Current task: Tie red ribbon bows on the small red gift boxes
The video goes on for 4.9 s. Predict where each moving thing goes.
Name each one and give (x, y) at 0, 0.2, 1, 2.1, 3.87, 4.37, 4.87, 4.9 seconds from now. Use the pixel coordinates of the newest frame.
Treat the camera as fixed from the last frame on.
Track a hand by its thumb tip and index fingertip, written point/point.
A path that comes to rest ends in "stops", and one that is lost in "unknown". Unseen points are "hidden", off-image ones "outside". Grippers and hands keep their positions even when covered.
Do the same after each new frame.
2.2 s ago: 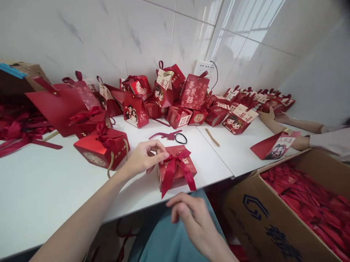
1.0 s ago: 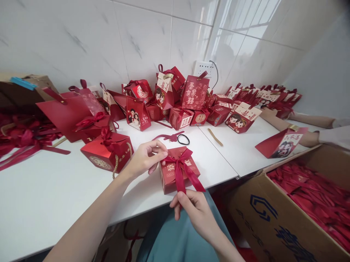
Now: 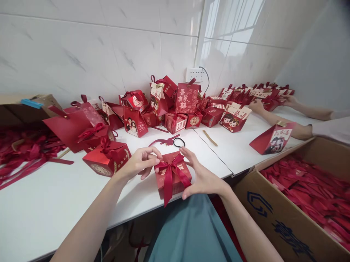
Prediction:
small red gift box with ribbon bow: (173, 175) (172, 176) (179, 181) (236, 174) hidden outside hidden hidden
left hand: (162, 161)/(159, 161) (158, 155)/(155, 156) (168, 183)/(170, 182) (177, 171)/(174, 165) unknown
right hand: (180, 195)/(181, 148) (177, 193)/(179, 149) (182, 196)/(197, 161) (240, 197)/(276, 163) unknown

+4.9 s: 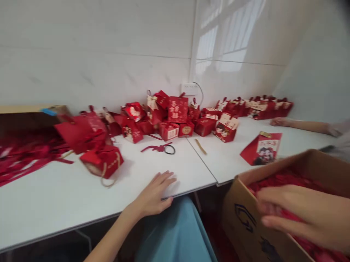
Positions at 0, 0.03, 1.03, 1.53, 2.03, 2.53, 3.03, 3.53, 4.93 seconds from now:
red gift box with gold rope handle and ribbon: (102, 162) (102, 162) (137, 157) (138, 156) (137, 155) (134, 156) (133, 156) (125, 153) (118, 149)
left hand: (165, 195)/(175, 180) (165, 193)/(173, 178) (126, 157)/(129, 147) (114, 147)/(115, 153) (123, 148)/(120, 155) (95, 142)/(93, 146) (78, 143)/(77, 144) (78, 125)/(89, 119) (103, 106)/(108, 98)

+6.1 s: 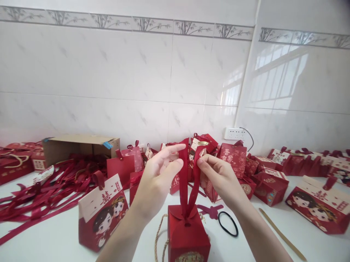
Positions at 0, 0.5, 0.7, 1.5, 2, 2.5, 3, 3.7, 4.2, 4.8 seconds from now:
red gift box with gold rope handle and ribbon: (187, 236) (189, 240) (185, 240) (185, 244) (185, 243) (184, 243) (183, 243) (184, 244) stops
left hand: (181, 157)/(185, 146) (170, 152)/(176, 160) (168, 164)/(160, 173) (175, 226)/(170, 227) (172, 219)/(167, 221) (167, 221)/(169, 220) (160, 223)/(163, 221) (165, 225)/(159, 229) (168, 232)/(155, 235) (166, 232)/(154, 233)
right hand: (197, 158)/(200, 171) (203, 161)/(209, 177) (215, 198)/(225, 216) (209, 223)/(211, 230) (220, 221)/(217, 228) (221, 219)/(209, 223) (219, 221)/(213, 229) (210, 231)/(211, 244) (209, 238)/(212, 251) (215, 244)/(217, 255)

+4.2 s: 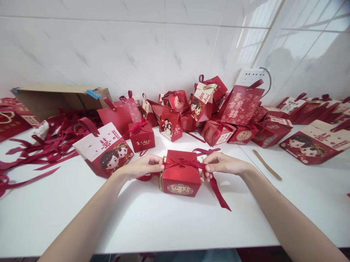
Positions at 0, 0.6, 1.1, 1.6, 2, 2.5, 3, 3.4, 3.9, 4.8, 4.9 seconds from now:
red gift box with gold rope handle and ribbon: (182, 175) (181, 176) (180, 179) (181, 179) (182, 178) (183, 179) (181, 179) (181, 179) (184, 180) stops
left hand: (167, 168)/(156, 170) (165, 168)/(154, 169) (165, 171)/(155, 173) (164, 160)/(158, 163) (164, 162)/(168, 162) (182, 153)/(181, 157) (177, 149)/(175, 150) (178, 159)/(179, 162) (185, 160)/(181, 165) (183, 154)/(176, 159) (182, 154)/(175, 159)
right hand: (205, 170)/(206, 178) (209, 174)/(209, 180) (199, 167)/(202, 168) (176, 156)/(175, 159) (182, 156)/(177, 155) (181, 157)/(179, 158) (180, 159)/(187, 152) (185, 158)/(192, 156) (187, 158)/(191, 157) (188, 158)/(188, 156) (188, 162)/(189, 161)

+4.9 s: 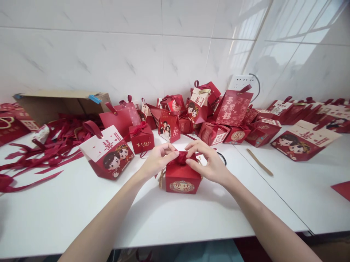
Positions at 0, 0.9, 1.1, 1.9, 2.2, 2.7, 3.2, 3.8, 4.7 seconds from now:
left hand: (182, 152)/(175, 157) (177, 153)/(170, 157) (179, 155)/(170, 158) (173, 163)/(163, 164) (174, 162)/(165, 163) (175, 165)/(166, 164) (173, 164)/(167, 163) (177, 165)/(166, 168) (177, 163)/(166, 166)
right hand: (187, 159)/(187, 159) (192, 158)/(187, 161) (193, 159)/(188, 162) (194, 159)/(198, 163) (186, 168)/(194, 167) (194, 167)/(200, 167) (197, 169)/(203, 169) (192, 152)/(203, 167) (192, 148)/(195, 153)

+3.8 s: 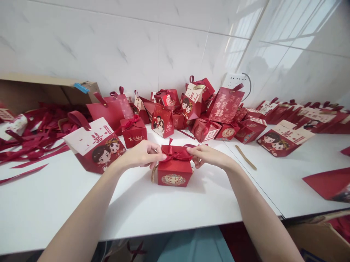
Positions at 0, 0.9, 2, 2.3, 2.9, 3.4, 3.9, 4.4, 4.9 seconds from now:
left hand: (168, 159)/(158, 163) (168, 158)/(158, 161) (168, 156)/(158, 161) (167, 159)/(156, 162) (164, 162)/(156, 159) (162, 162)/(175, 159) stops
right hand: (184, 147)/(193, 162) (184, 143)/(187, 148) (185, 159)/(194, 163) (189, 165)/(200, 163) (171, 153)/(174, 156) (172, 148)/(172, 152) (181, 136)/(182, 137) (189, 161)/(188, 163) (185, 155)/(182, 152)

